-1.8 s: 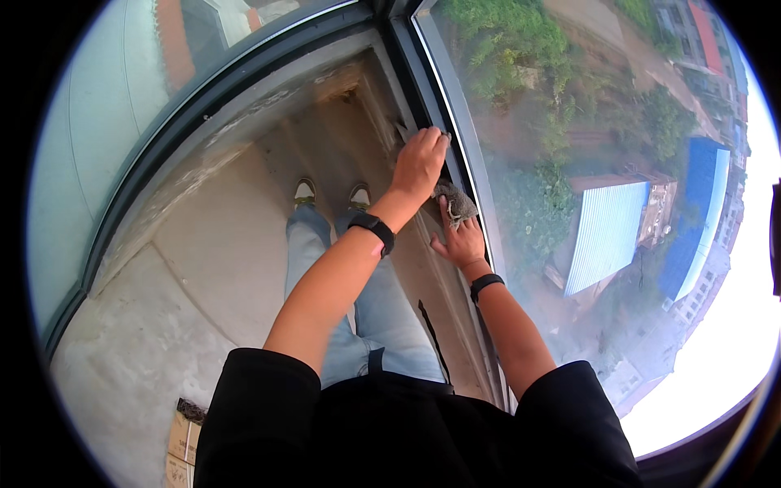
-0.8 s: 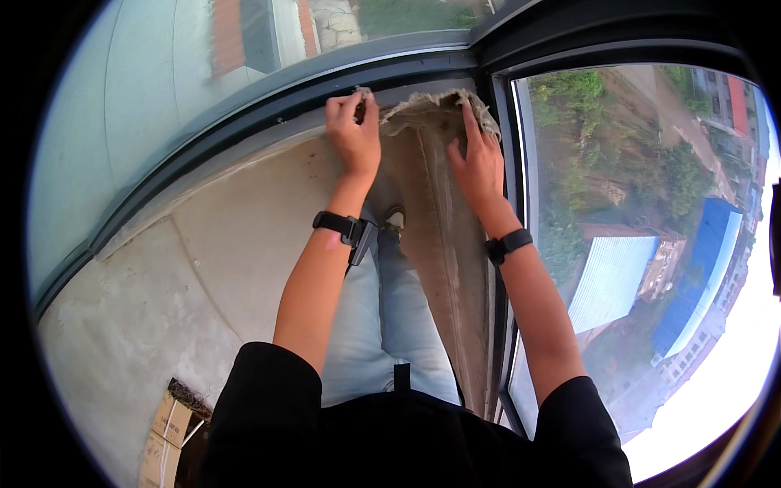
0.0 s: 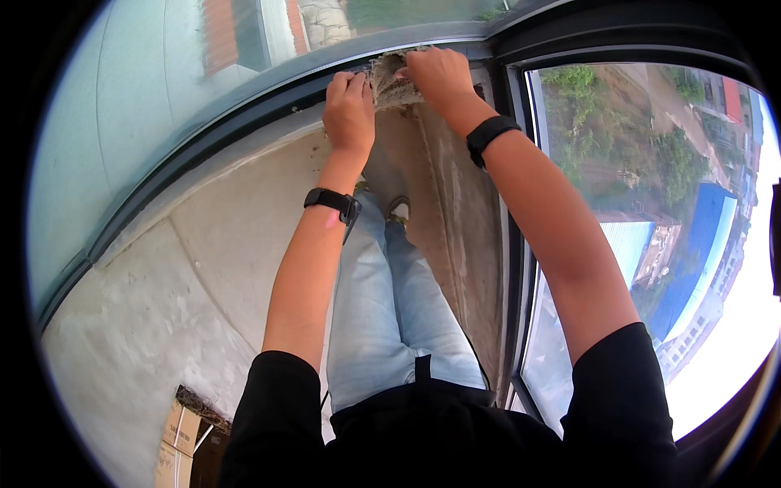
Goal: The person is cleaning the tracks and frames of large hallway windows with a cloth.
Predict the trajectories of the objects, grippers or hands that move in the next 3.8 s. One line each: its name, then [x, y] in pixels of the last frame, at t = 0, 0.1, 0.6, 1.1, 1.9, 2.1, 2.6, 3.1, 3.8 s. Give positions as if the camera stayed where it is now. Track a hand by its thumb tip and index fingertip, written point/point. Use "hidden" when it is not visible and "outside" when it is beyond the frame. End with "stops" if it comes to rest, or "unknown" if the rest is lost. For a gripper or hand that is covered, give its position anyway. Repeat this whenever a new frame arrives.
gray-brown cleaning cloth: [390, 81] [390, 82] [382, 95] [384, 94] [470, 67] [419, 76] [574, 40] [476, 69] [566, 124]
left hand: [365, 83]/[362, 75] [365, 84]/[363, 76] [354, 90]/[354, 81] [349, 88]/[350, 81] [439, 69]/[439, 67] [372, 81]/[370, 71] [505, 45]/[503, 31] [460, 98]/[463, 85] [455, 75]/[460, 35]
right hand: [406, 76]/[416, 73] [400, 71]/[409, 73] [410, 81]/[403, 80] [400, 78]/[399, 79] [470, 78]/[478, 52] [428, 95]/[444, 52] [537, 49]/[614, 22] [461, 92]/[483, 55] [612, 184]/[651, 162]

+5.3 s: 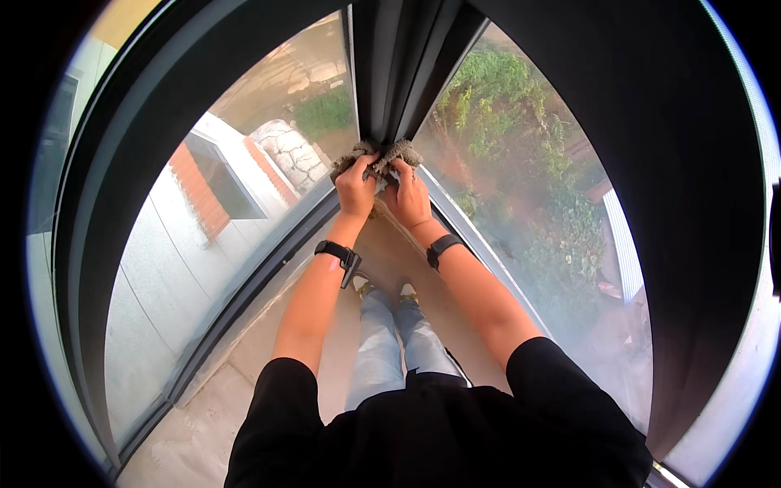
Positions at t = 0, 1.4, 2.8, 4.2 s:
gray-brown cleaning cloth: [381, 160] [375, 167] [325, 344] [115, 454]
left hand: [368, 172]/[376, 155] [397, 175]/[394, 155] [324, 375]/[306, 365] [121, 443]/[117, 449]
right hand: [391, 184]/[395, 160] [401, 191]/[401, 165] [380, 310]/[370, 308] unknown

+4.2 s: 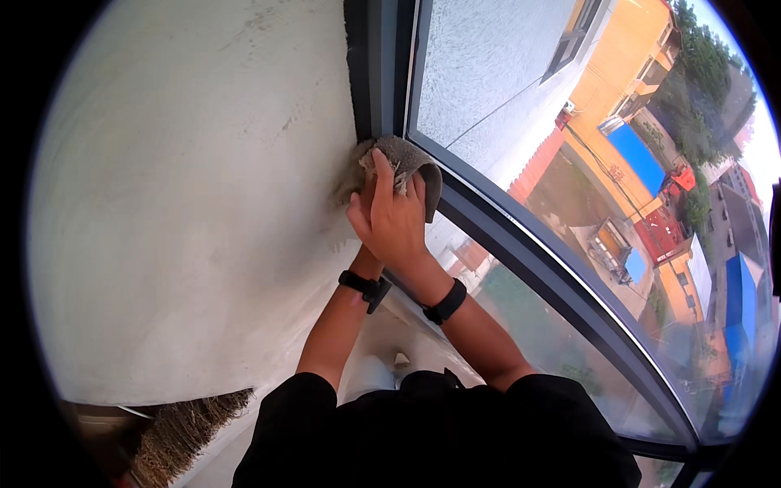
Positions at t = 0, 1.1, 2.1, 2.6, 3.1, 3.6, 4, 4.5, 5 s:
gray-brown cleaning cloth: [397, 168] [386, 254] [379, 241] [382, 280] [397, 261] [412, 159] [509, 253] [412, 156] [650, 367]
left hand: [398, 191]/[379, 161] [400, 265]/[395, 247] [393, 260]/[382, 237] [394, 301]/[382, 270] [397, 283]/[378, 246] [413, 181]/[400, 150] [518, 271]/[528, 246] [422, 177]/[403, 153] [643, 390]/[647, 355]
right hand: [360, 195]/[381, 150] [375, 270]/[381, 239] [371, 268]/[387, 229] [380, 297]/[392, 274] [390, 307]/[399, 266] [360, 196]/[395, 144] [499, 285]/[538, 254] [365, 185]/[393, 165] [627, 391]/[651, 377]

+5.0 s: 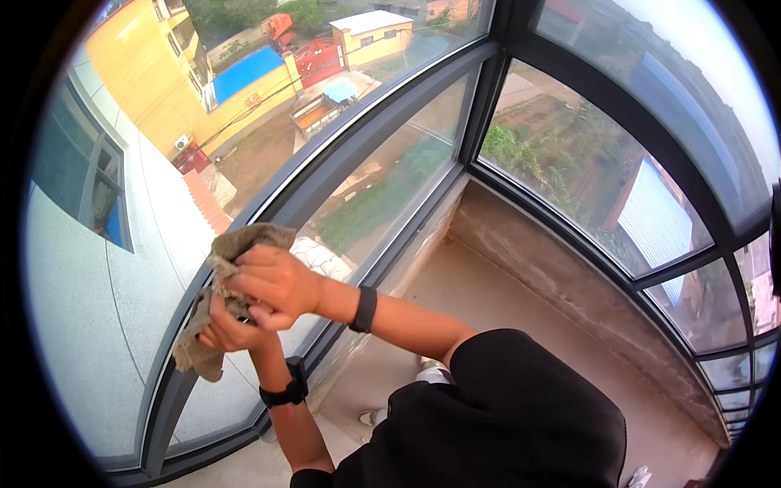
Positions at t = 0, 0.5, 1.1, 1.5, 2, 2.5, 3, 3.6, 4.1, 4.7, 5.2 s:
gray-brown cleaning cloth: [223, 287] [404, 91] [469, 50] [501, 32] outside outside outside [521, 42] [533, 39] [639, 125] [694, 188]
left hand: [256, 284]/[218, 285] [436, 87]/[419, 79] [494, 51]/[489, 42] [516, 43]/[507, 26] [527, 24]/[515, 3] [522, 18]/outside [513, 16]/[501, 4] [535, 78]/[530, 60] [537, 50]/[527, 29] [627, 135]/[634, 115] [687, 184]/[697, 177]
right hand: [256, 310]/[233, 285] [434, 95]/[428, 74] [498, 52]/[490, 41] [517, 42]/[523, 20] outside outside outside [521, 53]/[527, 39] [537, 61]/[546, 40] [647, 145]/[659, 125] [693, 207]/[709, 197]

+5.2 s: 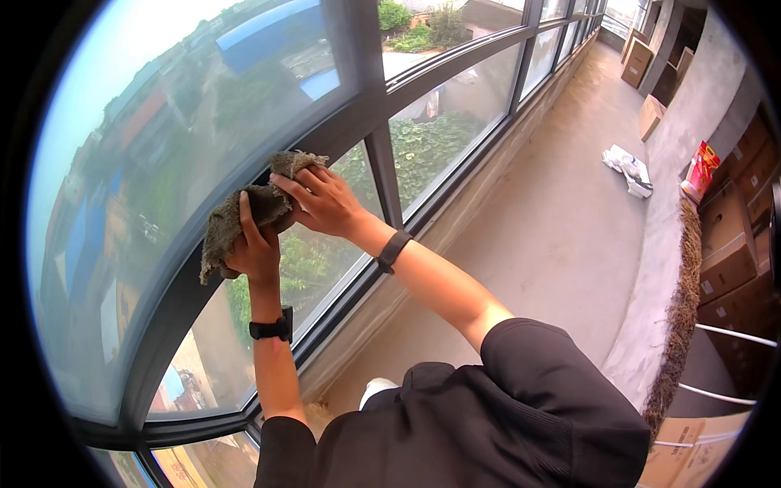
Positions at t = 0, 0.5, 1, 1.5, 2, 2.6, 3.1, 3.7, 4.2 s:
gray-brown cleaning cloth: [259, 204] [383, 113] [380, 110] [467, 58] [371, 113] [362, 118] [437, 62] [504, 42] [507, 42]
left hand: [254, 212]/[242, 191] [383, 134]/[379, 113] [408, 133]/[381, 119] [490, 72]/[479, 48] [385, 145]/[361, 133] [399, 162]/[373, 140] [451, 73]/[426, 41] [527, 54]/[512, 34] [521, 40]/[512, 33]
right hand: [293, 203]/[274, 173] [396, 120]/[396, 80] [395, 112]/[385, 92] [474, 50]/[476, 45] [382, 112]/[372, 96] [380, 115]/[364, 97] [467, 83]/[447, 65] [519, 26]/[516, 27] [517, 29]/[516, 30]

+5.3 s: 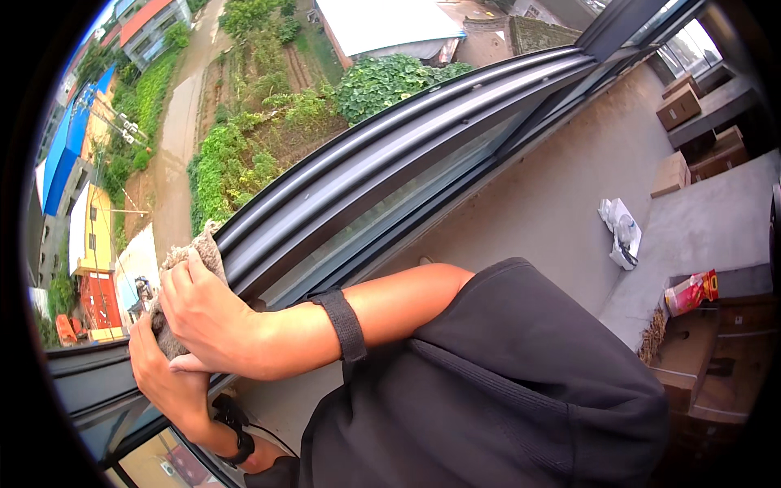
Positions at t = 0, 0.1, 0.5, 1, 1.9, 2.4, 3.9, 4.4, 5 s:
gray-brown cleaning cloth: [181, 278] [187, 272] [370, 144] [549, 73] [272, 215] [195, 292] [193, 320] [296, 211] [560, 65]
left hand: [185, 341]/[146, 317] [189, 341]/[152, 308] [385, 195]/[337, 162] [562, 78]/[542, 55] [271, 249]/[235, 241] [172, 336]/[156, 341] [190, 344]/[177, 341] [274, 245]/[242, 247] [558, 83]/[550, 67]
right hand: [182, 356]/[189, 290] [188, 341]/[196, 269] [369, 183]/[404, 126] [565, 44]/[568, 50] [274, 248]/[281, 187] [196, 361]/[177, 325] [208, 377]/[184, 351] [315, 284]/[304, 238] [565, 81]/[572, 72]

